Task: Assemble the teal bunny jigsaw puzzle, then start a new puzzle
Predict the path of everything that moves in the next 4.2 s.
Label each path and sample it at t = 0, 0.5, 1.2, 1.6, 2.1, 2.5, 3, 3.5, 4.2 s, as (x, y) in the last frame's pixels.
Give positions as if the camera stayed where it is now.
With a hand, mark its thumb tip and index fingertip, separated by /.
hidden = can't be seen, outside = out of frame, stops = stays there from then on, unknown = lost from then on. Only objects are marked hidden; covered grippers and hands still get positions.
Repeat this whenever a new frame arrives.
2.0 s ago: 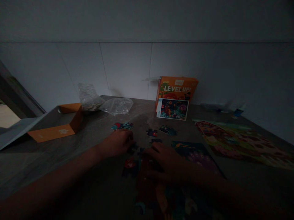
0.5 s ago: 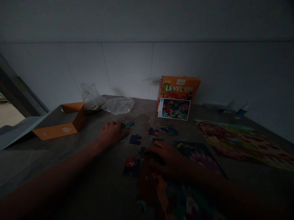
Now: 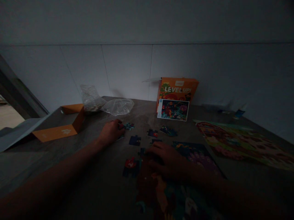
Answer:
red and teal puzzle piece: (121, 126) (142, 137) (147, 144) (148, 146) (148, 146) (148, 148) (147, 150) (145, 151) (128, 189)
left hand: (123, 128)/(122, 125) (140, 134)/(139, 136) (146, 150)/(155, 148) (143, 145)/(151, 143) (143, 148)/(146, 147) (145, 148)/(145, 151) (143, 152)/(147, 150) (144, 155)/(146, 151) (130, 182)/(129, 173)
right hand: (149, 162)/(146, 157) (147, 162)/(145, 139) (149, 156)/(145, 149) (152, 148)/(148, 141) (152, 151)/(147, 146) (151, 152)/(147, 149) (150, 154)/(148, 154) (150, 154)/(150, 157) (150, 153)/(151, 159)

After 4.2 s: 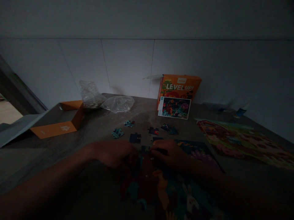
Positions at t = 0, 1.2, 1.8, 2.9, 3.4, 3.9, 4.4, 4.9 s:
partly assembled teal bunny puzzle: (178, 183) (178, 183) (178, 183) (178, 183) (178, 183) (179, 176) (176, 161) (176, 161)
dark blue puzzle piece: (135, 138) (135, 138) (135, 138) (135, 138) (135, 138) (135, 138) (135, 132) (146, 139)
red and teal puzzle piece: (129, 187) (129, 190) (129, 191) (129, 191) (133, 163) stops
left hand: (131, 180)/(130, 171) (126, 191)/(136, 173) (125, 200)/(136, 179) (124, 193)/(140, 174) (130, 184)/(142, 168) (131, 140)/(129, 140) (133, 137)/(132, 135) (143, 140)/(144, 139)
right hand: (151, 151)/(152, 157) (151, 152)/(150, 156) (152, 152)/(150, 155) (152, 152)/(150, 156) (152, 152)/(150, 155) (147, 206)/(135, 190) (151, 168)/(144, 163) (151, 153)/(148, 143)

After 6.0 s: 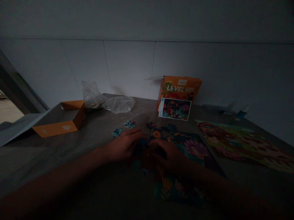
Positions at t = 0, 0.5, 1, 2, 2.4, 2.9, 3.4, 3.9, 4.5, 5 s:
dark blue puzzle piece: (144, 142) (144, 145) (136, 135) (137, 132) (137, 130) (139, 129) stops
left hand: (140, 141)/(147, 143) (143, 143)/(145, 145) (132, 130)/(135, 131) (135, 135)/(134, 139) (136, 140)/(136, 144) (136, 140)/(139, 141) (136, 141)/(142, 138) (135, 141)/(141, 139) (136, 141)/(141, 139) (123, 133)/(117, 136)
right hand: (151, 154)/(148, 148) (153, 154)/(148, 151) (152, 153)/(147, 153) (153, 154)/(147, 155) stops

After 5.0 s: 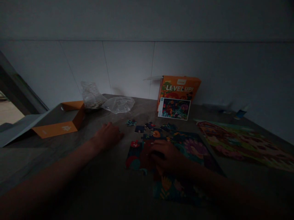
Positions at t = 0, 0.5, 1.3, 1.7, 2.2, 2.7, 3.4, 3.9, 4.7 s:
teal leaf-patterned puzzle piece: hidden hidden (147, 147) (148, 147) (147, 147) (146, 151) (148, 150) (165, 133) (172, 128)
left hand: (123, 133)/(116, 137) (124, 132)/(125, 128) (144, 151)/(151, 142) (144, 149)/(151, 146) (143, 149)/(151, 143) (145, 156)/(148, 154) (145, 157)/(153, 148) (145, 155)/(153, 148) (146, 156)/(151, 159)
right hand: (152, 154)/(146, 156) (152, 154)/(147, 157) (150, 154)/(146, 153) (151, 150)/(154, 156) (150, 153)/(148, 151) (150, 152)/(152, 153) (151, 151)/(152, 154) (169, 130)/(170, 135) (175, 124)/(171, 122)

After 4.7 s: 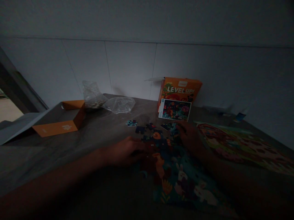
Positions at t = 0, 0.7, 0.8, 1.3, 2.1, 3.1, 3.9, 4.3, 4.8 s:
teal leaf-patterned puzzle piece: (173, 129) (166, 133) (166, 133) (166, 134) (173, 128) (167, 133) (170, 131) (165, 148) (165, 148)
teal and light blue puzzle piece: (132, 123) (132, 123) (132, 123) (132, 123) (129, 126) (129, 127) (127, 130) (127, 131) (136, 138)
left hand: (146, 157)/(151, 160) (146, 156)/(153, 160) (146, 157)/(154, 160) (145, 152)/(148, 156) (129, 130)/(126, 128) (129, 130)/(125, 126) (131, 133)/(124, 129) (130, 134)/(123, 130) (136, 131)/(133, 132)
right hand: (176, 126)/(172, 124) (171, 130)/(167, 129) (170, 132)/(165, 130) (171, 131)/(165, 129) (180, 125)/(175, 123) (171, 131)/(168, 130) (175, 130)/(174, 130) (166, 141)/(164, 142) (166, 141)/(164, 143)

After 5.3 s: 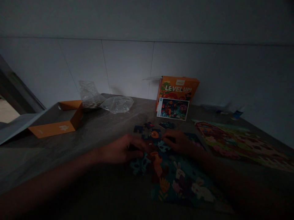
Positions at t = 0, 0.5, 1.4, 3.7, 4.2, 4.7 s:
teal and light blue puzzle piece: (140, 164) (144, 181) (143, 183) (140, 179) stops
left hand: (144, 156)/(150, 156) (140, 190)/(159, 160) (136, 192)/(155, 176) (142, 177)/(123, 177) unknown
right hand: (164, 139)/(162, 142) (164, 138)/(162, 141) (164, 139)/(162, 141) (171, 130)/(167, 130) (163, 143)/(163, 139) (162, 153)/(165, 144)

